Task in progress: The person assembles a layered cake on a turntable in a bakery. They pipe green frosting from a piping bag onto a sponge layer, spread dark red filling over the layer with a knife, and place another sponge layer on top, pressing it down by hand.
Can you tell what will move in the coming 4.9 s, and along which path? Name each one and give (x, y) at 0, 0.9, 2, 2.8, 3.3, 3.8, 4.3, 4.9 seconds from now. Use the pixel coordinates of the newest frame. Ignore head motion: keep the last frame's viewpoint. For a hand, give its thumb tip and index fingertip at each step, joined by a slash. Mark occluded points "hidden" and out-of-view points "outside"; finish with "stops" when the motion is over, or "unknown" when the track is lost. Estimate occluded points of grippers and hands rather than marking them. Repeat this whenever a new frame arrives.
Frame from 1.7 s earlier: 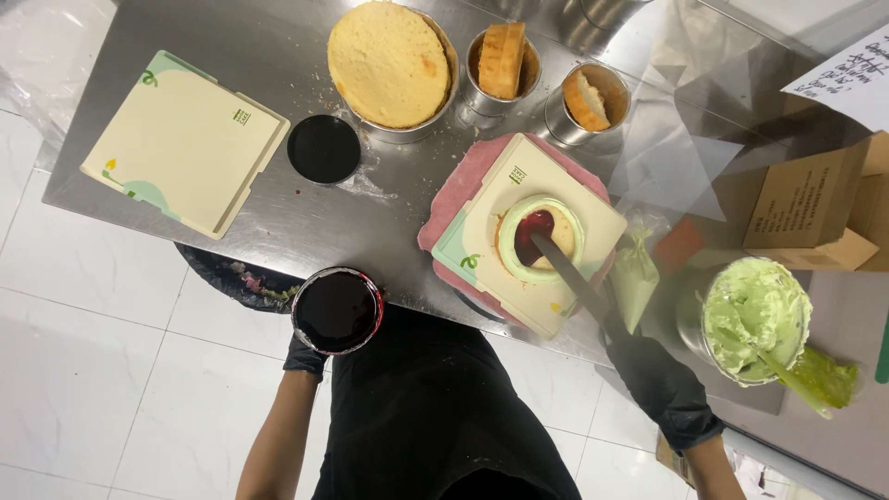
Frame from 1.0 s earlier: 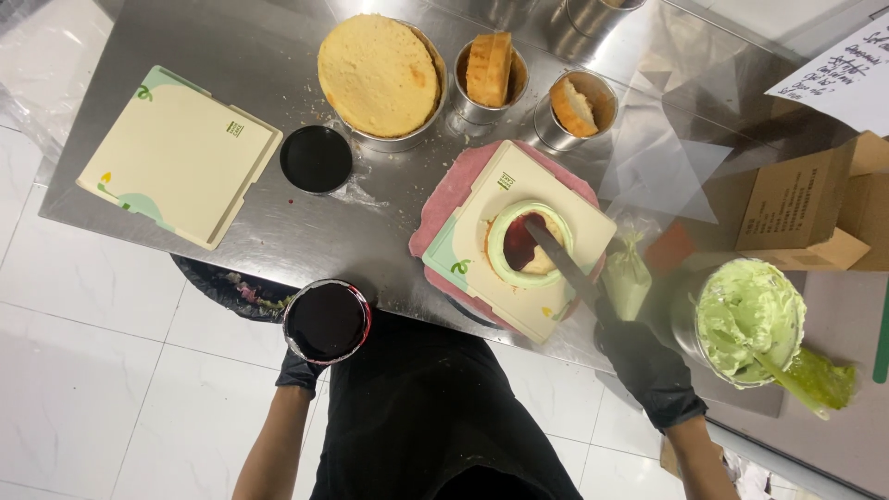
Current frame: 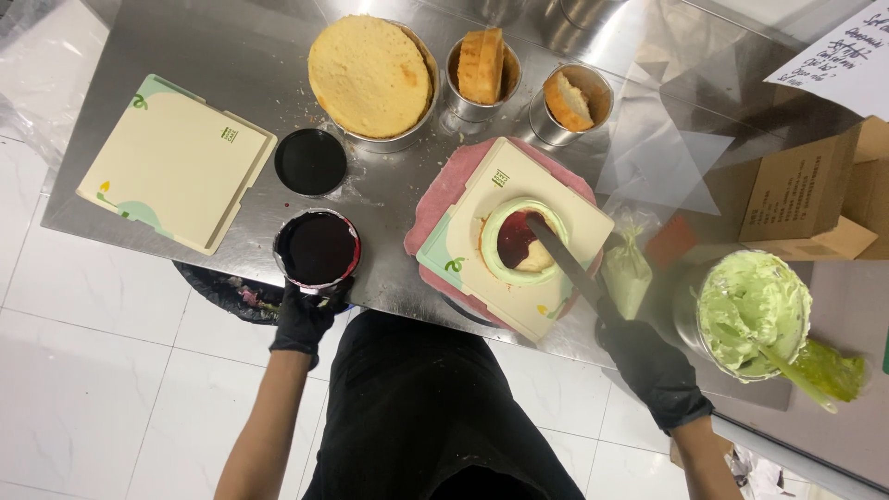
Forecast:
jar of dark red filling: (317, 250) (294, 240) stops
palette knife with wooden handle: (572, 269) (546, 252) (538, 271) (546, 278) (555, 273) (549, 278) (546, 284) (541, 268)
turntable with pink mat, board and cake: (515, 239) (507, 234) (492, 227) (502, 228) (503, 230) (500, 233) (499, 231) (500, 225)
left hand: (298, 277)/(324, 263) (393, 274)/(434, 271) (362, 245)/(409, 249) (367, 236)/(415, 242) (367, 243)/(408, 246) (379, 241)/(421, 251) (390, 251)/(426, 259) (389, 259)/(424, 262)
right hand: (609, 337)/(604, 322) (615, 306)/(600, 287) (579, 339)/(574, 300) (589, 347)/(582, 310) (596, 349)/(592, 309) (592, 342)/(585, 303) (581, 346)/(582, 303) (583, 336)/(575, 295)

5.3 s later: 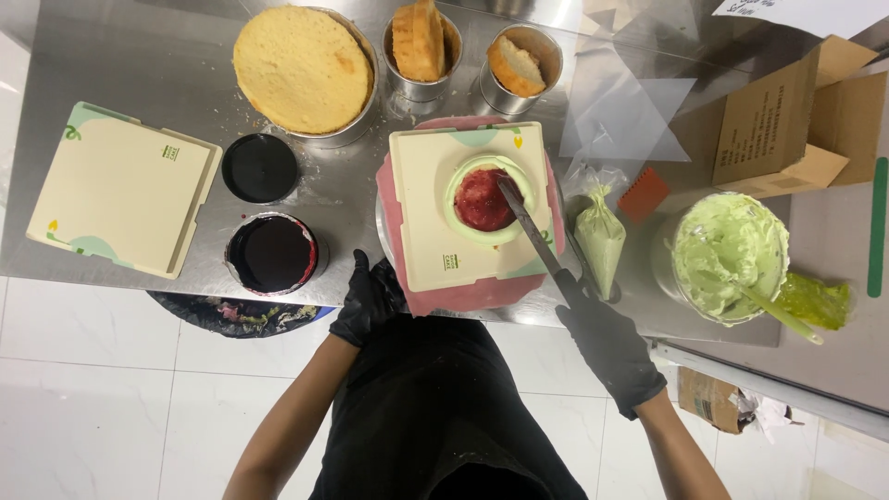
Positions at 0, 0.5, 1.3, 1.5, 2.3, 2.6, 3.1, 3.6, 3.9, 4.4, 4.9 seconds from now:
palette knife with wooden handle: (538, 242) (514, 249) (521, 263) (554, 261) (705, 260) (697, 262) stops
plastic pouch of green filling: (815, 300) (815, 300) (815, 300) (815, 300) (815, 300) (815, 300) (830, 310) (849, 305) (585, 255) (458, 235) (458, 226)
left hand: (359, 250)/(397, 258) (389, 258)/(422, 266) (364, 248)/(403, 259) (358, 245)/(397, 252) (472, 316)/(486, 311) (519, 337)/(524, 330) (539, 342)/(541, 332) (771, 394)/(783, 337) (618, 329)/(626, 314) (463, 265)/(460, 254) (466, 236)/(460, 207)
right hand: (562, 315)/(566, 269) (540, 318)/(533, 275) (552, 327)/(549, 287) (587, 350)/(583, 329) (747, 281)/(755, 269) (777, 316)/(781, 308) (842, 334)/(836, 321) outside (641, 315)/(638, 298) (474, 262)/(469, 248) (466, 244)/(453, 240)

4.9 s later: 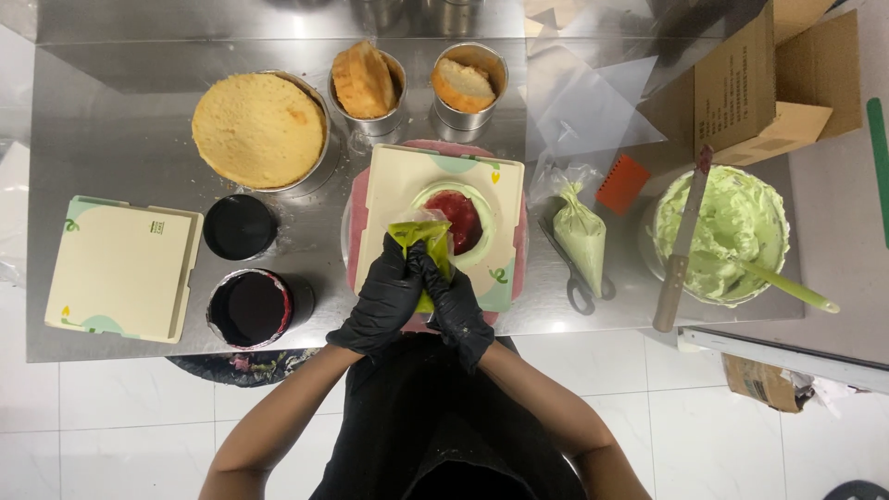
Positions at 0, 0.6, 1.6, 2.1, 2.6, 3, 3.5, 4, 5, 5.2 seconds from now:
plastic pouch of green filling: (422, 246) (431, 261) (430, 272) (422, 276) (431, 280) (439, 278) (434, 272) (416, 268) (409, 265) (406, 275)
left hand: (420, 257)/(411, 230) (419, 261)/(411, 227) (432, 248)/(433, 223) (428, 238)/(422, 216) (436, 241)/(432, 220) (439, 232)/(436, 224) (428, 218)/(421, 212) (416, 223)/(413, 218) (414, 221)/(412, 222) (404, 236)/(408, 228)
right hand: (424, 264)/(415, 262) (441, 256)/(428, 256) (438, 253)/(419, 260) (445, 241)/(426, 246) (449, 240)/(436, 246) (457, 238)/(444, 242) (455, 246)/(438, 247) (431, 282)/(426, 289) (425, 294)/(417, 293) (422, 312)/(418, 327)

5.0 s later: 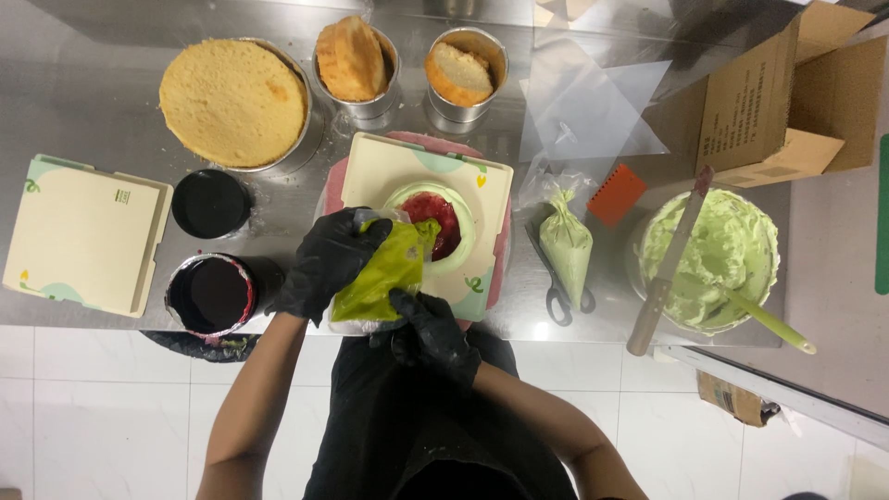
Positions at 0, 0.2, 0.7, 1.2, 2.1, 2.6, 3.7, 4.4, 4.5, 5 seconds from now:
palette knife with wooden handle: (670, 260) (670, 260) (670, 260) (683, 260) (686, 312) (706, 362) (682, 319) (682, 316) stops
plastic pouch of green filling: (383, 272) (378, 283) (413, 304) (621, 134) (719, 145) (759, 139) (747, 140) (756, 141) (755, 142) (734, 156)
left hand: (389, 230)/(388, 230) (376, 248)/(382, 238) (365, 299)/(378, 279) (574, 125)/(579, 106) (709, 118)/(713, 121) (757, 111)/(767, 109) (758, 110)/(758, 107) (754, 112)/(766, 98) (751, 116)/(766, 97) (713, 143)/(712, 136)
right hand: (394, 308)/(386, 305) (390, 325)/(385, 339) (447, 351)/(448, 326) (642, 304)/(686, 300) (627, 375)/(621, 352) (612, 383)/(630, 372) (616, 367)/(624, 346) stops

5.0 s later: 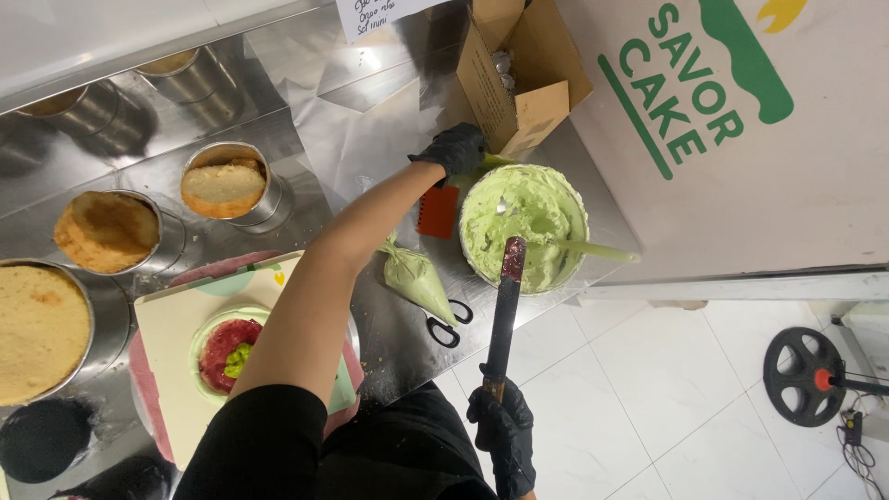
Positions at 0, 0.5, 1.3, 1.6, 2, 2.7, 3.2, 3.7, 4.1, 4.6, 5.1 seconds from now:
palette knife with wooden handle: (503, 326) (487, 339) (315, 346) (312, 356) (323, 361) (298, 383) (289, 378) (274, 380) (290, 376) (298, 381) (301, 386)
plastic pouch of green filling: (493, 161) hidden hidden (380, 249) stops
turntable with pink mat, board and cake: (233, 356) (233, 356) (289, 339) (298, 339) (311, 331) (298, 340) (294, 337) (298, 329) (303, 327) (300, 323) (306, 332)
left hand: (480, 154)/(478, 148) (474, 163)/(471, 164) outside/(268, 490) (200, 496)/(216, 466) (202, 484)/(233, 464) outside/(200, 456) outside/(216, 449) (175, 490)/(226, 444) (175, 488)/(228, 443) (174, 479)/(230, 440) (165, 491)/(218, 444)
right hand: (489, 399)/(488, 371) (480, 401)/(477, 375) (360, 350)/(370, 347) (366, 368)/(330, 354) (369, 373)/(369, 367) (341, 395)/(324, 385) (343, 394)/(323, 384) (328, 400)/(306, 385) (344, 390)/(329, 380) (340, 391)/(350, 379) (350, 398)/(340, 388)

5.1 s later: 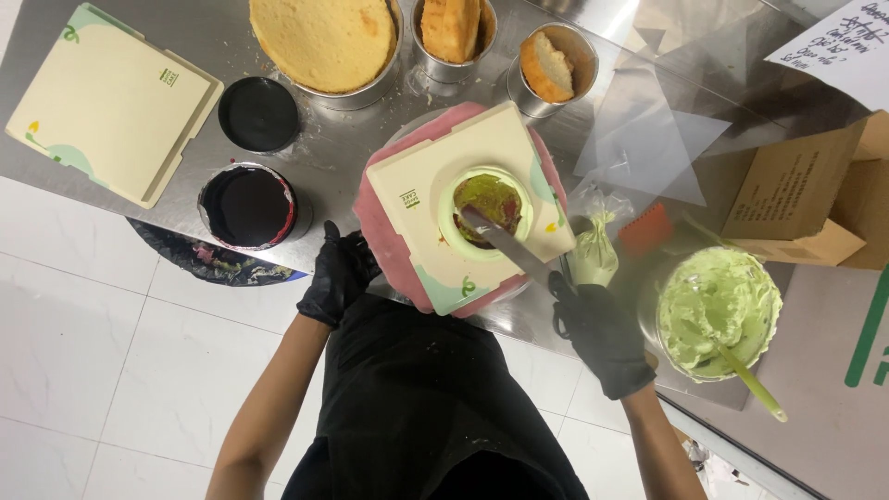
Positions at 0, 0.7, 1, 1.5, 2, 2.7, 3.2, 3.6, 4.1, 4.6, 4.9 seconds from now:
palette knife with wooden handle: (526, 260) (517, 266) (515, 257) (516, 235) (518, 246) (522, 258) (505, 267) (520, 265) (536, 289) (526, 290) (526, 291)
left hand: (333, 224)/(380, 228) (340, 241)/(380, 247) (323, 218)/(374, 222) (321, 220)/(372, 223) (328, 221)/(377, 228) (343, 231)/(387, 240) (362, 237)/(391, 252) (375, 243)/(401, 245) (382, 249)/(399, 246) (391, 253)/(409, 253) (393, 253)/(411, 252)
right hand: (559, 305)/(555, 291) (556, 309)/(555, 304) (557, 294)/(556, 298) (546, 276)/(550, 287) (546, 285)/(546, 290) (557, 308)/(547, 273) (538, 323)/(533, 287) (548, 331)/(543, 295) (562, 356)/(540, 341) (535, 342)/(536, 316) (537, 345)/(537, 322)

